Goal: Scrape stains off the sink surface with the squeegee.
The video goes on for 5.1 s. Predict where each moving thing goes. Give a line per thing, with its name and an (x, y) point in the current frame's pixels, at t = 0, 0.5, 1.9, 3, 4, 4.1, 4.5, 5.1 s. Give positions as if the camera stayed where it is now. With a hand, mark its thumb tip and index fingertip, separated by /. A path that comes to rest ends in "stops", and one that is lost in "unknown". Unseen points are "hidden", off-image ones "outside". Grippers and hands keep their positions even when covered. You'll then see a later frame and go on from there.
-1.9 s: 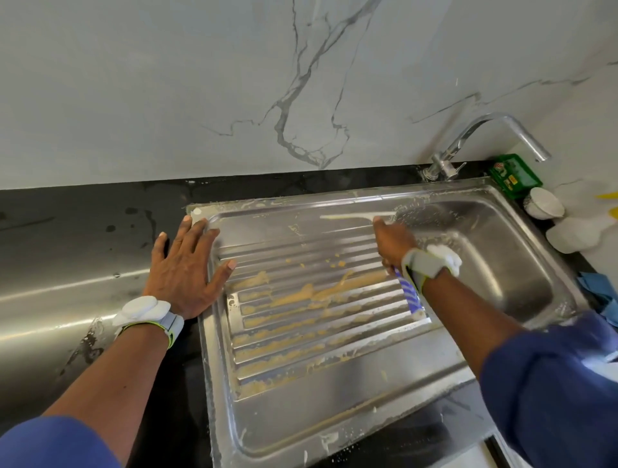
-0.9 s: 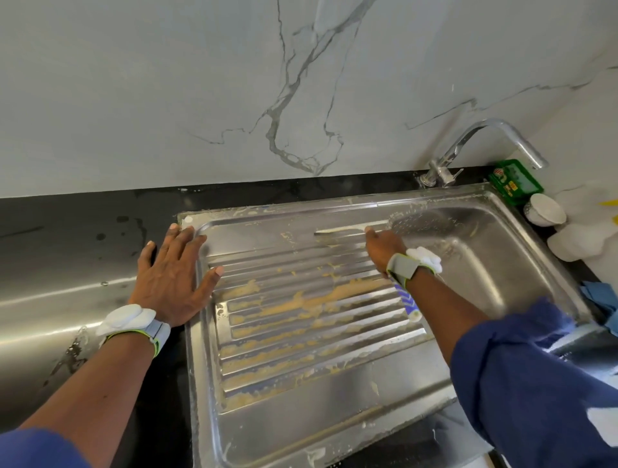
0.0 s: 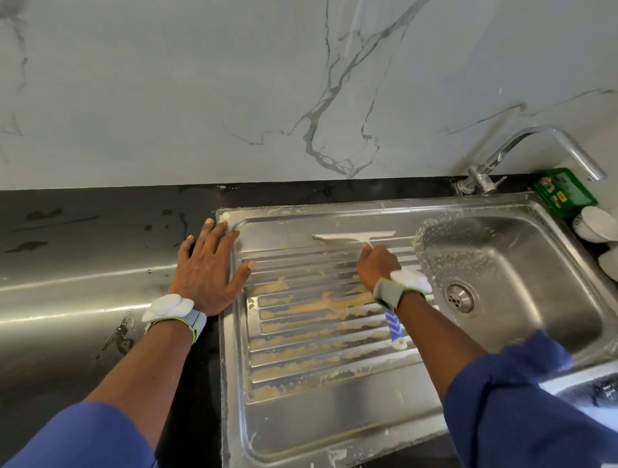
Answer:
white squeegee with blue striped handle: (377, 275) (392, 372) (361, 401) (338, 367) (314, 348) (319, 364) (328, 347) (330, 365)
right hand: (367, 244)/(372, 262) (380, 334)/(386, 351) (340, 345)/(344, 368) (317, 321)/(330, 336) (293, 298)/(313, 308) (298, 309)/(318, 320) (309, 291)/(325, 309) (311, 310)/(331, 322)

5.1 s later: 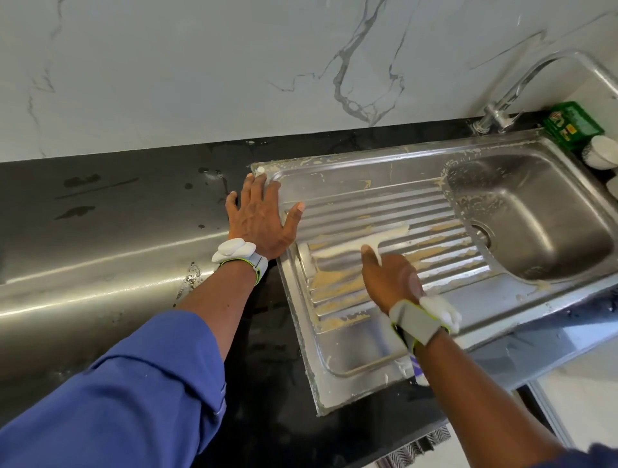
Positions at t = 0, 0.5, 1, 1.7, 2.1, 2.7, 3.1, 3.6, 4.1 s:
white squeegee with blue striped handle: (388, 292) (399, 279) (395, 284) (400, 259) (402, 285) (402, 308) (386, 297) (386, 287) (389, 301)
left hand: (296, 203)/(275, 186) (297, 202)/(277, 188) (297, 205)/(280, 191) (297, 204)/(277, 191) (296, 204)/(277, 192) (292, 204)/(275, 192) (294, 203)/(277, 193) (295, 204)/(279, 192) (297, 206)/(281, 199)
right hand: (366, 244)/(380, 258) (375, 229)/(389, 250) (378, 234)/(391, 254) (379, 211)/(383, 232) (384, 242)/(393, 255) (381, 250)/(381, 278) (364, 250)/(381, 260) (356, 232)/(373, 242) (361, 250)/(378, 264)

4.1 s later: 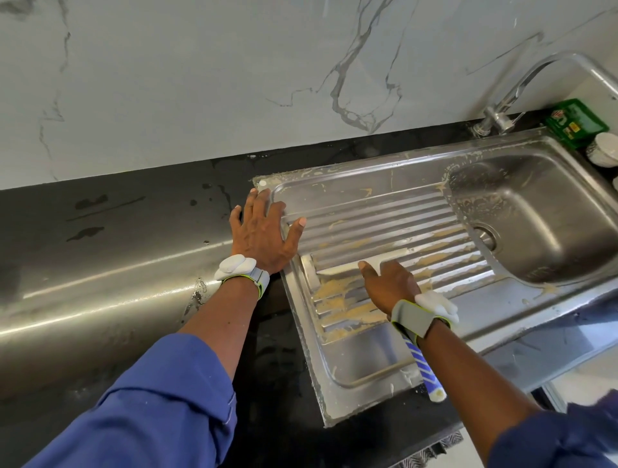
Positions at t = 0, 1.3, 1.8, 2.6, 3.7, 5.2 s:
white squeegee with blue striped handle: (392, 309) (403, 369) (410, 333) (394, 265) (434, 270) (490, 263)
left hand: (298, 218)/(282, 211) (298, 218)/(281, 208) (303, 232)/(286, 213) (302, 248)/(281, 234) (301, 250)/(273, 236) (305, 253)/(281, 241)
right hand: (362, 259)/(380, 272) (367, 313)/(387, 328) (379, 284)/(397, 294) (371, 224)/(377, 242) (407, 226)/(412, 257) (459, 224)/(471, 242)

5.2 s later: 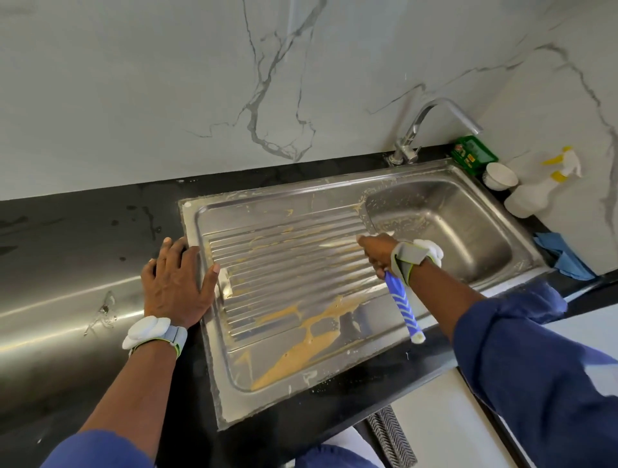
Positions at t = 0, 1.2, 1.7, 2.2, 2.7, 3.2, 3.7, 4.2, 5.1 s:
white squeegee with blue striped handle: (385, 271) (368, 277) (384, 311) (425, 364) (352, 330) (331, 331) (324, 372) (314, 379) (287, 310)
left hand: (213, 265)/(196, 256) (211, 261)/(192, 250) (210, 261)/(193, 253) (211, 265)/(194, 254) (209, 272)/(193, 261) (208, 272)/(191, 262) (208, 272)/(190, 260) (206, 270)/(193, 258) (203, 269)/(184, 256)
right hand: (360, 238)/(368, 253) (354, 254)/(349, 238) (365, 286)/(361, 269) (394, 319)/(388, 305) (326, 294)/(322, 283) (305, 294)/(299, 280) (298, 325)/(289, 311) (279, 335)/(266, 320) (251, 314)/(237, 315)

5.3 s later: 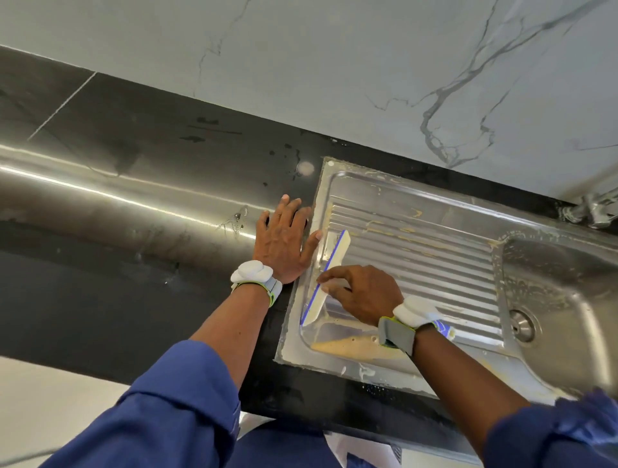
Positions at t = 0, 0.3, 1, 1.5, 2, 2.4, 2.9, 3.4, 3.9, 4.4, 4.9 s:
white squeegee with blue striped handle: (368, 297) (382, 318) (526, 335) (429, 326) (597, 363) (547, 333) (581, 321) (502, 326) (362, 295) (527, 347) (554, 334)
left hand: (315, 229)/(304, 214) (299, 272)/(281, 255) (398, 363)/(357, 344) (396, 363)/(355, 346) (444, 372)/(397, 363) (448, 376)/(402, 367) (444, 374)/(399, 366) (428, 386)/(387, 388) (424, 382)/(381, 385) (429, 381)/(386, 383) (431, 383)/(387, 384)
right hand: (324, 284)/(321, 280) (340, 312)/(341, 307) (482, 347)/(476, 344) (391, 339)/(393, 319) (553, 376)/(548, 361) (509, 343)/(504, 332) (530, 332)/(530, 317) (464, 334)/(458, 320) (335, 312)/(336, 305) (489, 353)/(487, 344) (516, 347)/(513, 335)

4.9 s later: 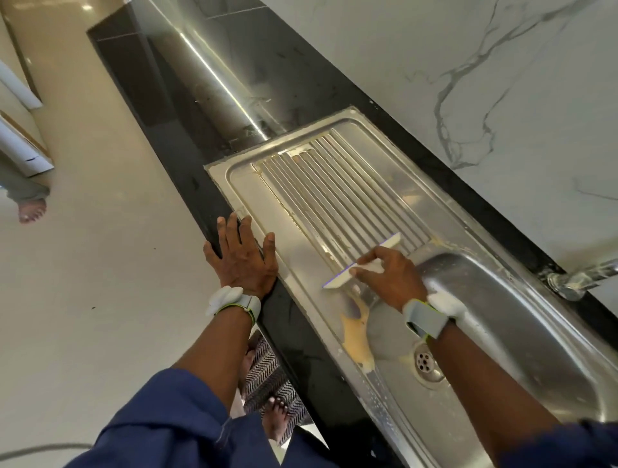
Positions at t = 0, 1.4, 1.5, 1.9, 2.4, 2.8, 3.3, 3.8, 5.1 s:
white squeegee with blue striped handle: (394, 292) (451, 357) (435, 341) (361, 274) (440, 317) (395, 269) (464, 346) (441, 319) (511, 320)
left hand: (265, 235)/(245, 222) (303, 259)/(284, 237) (304, 259)/(284, 238) (297, 257)/(277, 237) (303, 258)/(283, 237) (302, 257)/(283, 237) (309, 261)/(291, 240) (374, 242)/(369, 220) (507, 237)/(495, 232)
right hand: (351, 273)/(359, 269) (395, 341)/(404, 333) (390, 319)/(398, 313) (319, 251)/(328, 250) (386, 283)/(399, 284) (349, 249)/(368, 248) (422, 315)/(432, 316) (449, 276)/(456, 274) (496, 281)/(495, 306)

